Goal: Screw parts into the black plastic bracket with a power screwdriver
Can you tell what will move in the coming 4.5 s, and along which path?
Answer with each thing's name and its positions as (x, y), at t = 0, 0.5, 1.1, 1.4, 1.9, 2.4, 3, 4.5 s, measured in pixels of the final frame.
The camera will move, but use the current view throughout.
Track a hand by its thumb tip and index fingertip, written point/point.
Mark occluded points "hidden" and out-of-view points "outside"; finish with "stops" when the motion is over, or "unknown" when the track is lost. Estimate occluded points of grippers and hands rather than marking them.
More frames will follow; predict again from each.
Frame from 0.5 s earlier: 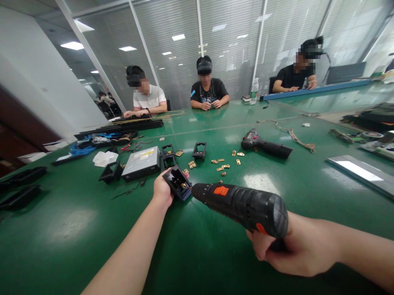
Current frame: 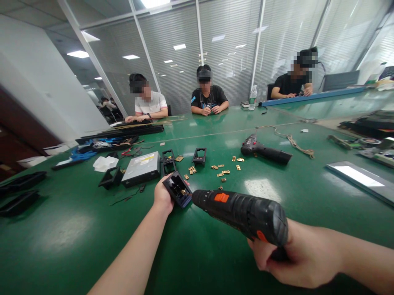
black and orange power screwdriver: (244, 214) (244, 213) (243, 214) (244, 214) (244, 213) (245, 224) stops
left hand: (173, 176)/(180, 177) (171, 176)/(176, 176) (171, 175)/(174, 175) (171, 175)/(176, 176) (171, 175)/(175, 175) (172, 175)/(179, 174) (172, 171)/(168, 173) (173, 170)/(175, 180)
right hand: (267, 265)/(268, 275) (265, 266)/(267, 276) (266, 267)/(272, 278) (265, 266)/(271, 278) (265, 266)/(271, 277) (266, 269)/(275, 284) (266, 268)/(274, 280) (265, 267)/(273, 284)

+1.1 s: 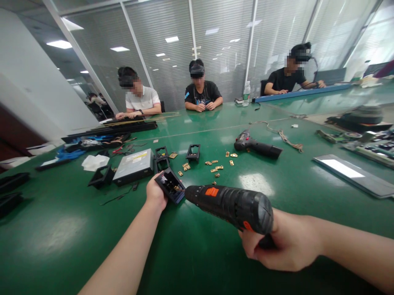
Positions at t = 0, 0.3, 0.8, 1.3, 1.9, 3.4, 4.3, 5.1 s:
black and orange power screwdriver: (234, 207) (235, 207) (235, 207) (236, 217) (236, 212) (236, 215) stops
right hand: (255, 256)/(260, 266) (254, 256)/(259, 266) (254, 255)/(259, 265) (254, 258)/(262, 271) (255, 257)/(262, 268) (254, 256)/(260, 272) outside/(256, 266) (268, 258)/(255, 266)

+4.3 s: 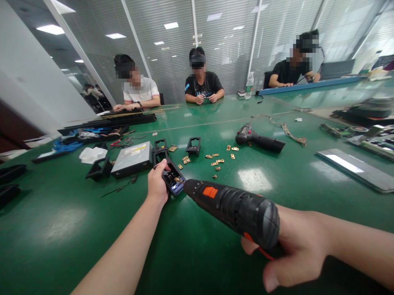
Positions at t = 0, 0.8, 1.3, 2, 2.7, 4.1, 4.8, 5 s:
right hand: (269, 291)/(258, 260) (273, 252)/(257, 260) (260, 272)/(262, 265) (255, 259)/(261, 262) (254, 258)/(260, 260) (252, 261)/(262, 260) (251, 265)/(260, 265) (253, 265)/(261, 265)

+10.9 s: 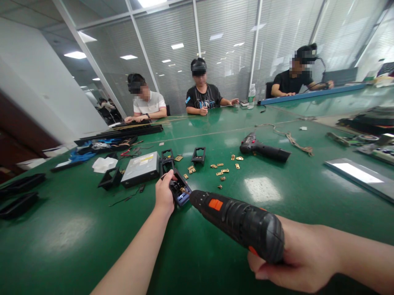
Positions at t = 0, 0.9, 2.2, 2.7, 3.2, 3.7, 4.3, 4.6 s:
right hand: (257, 274)/(263, 281) outside/(266, 278) outside/(269, 280) (267, 293)/(270, 283) (264, 285)/(269, 279) stops

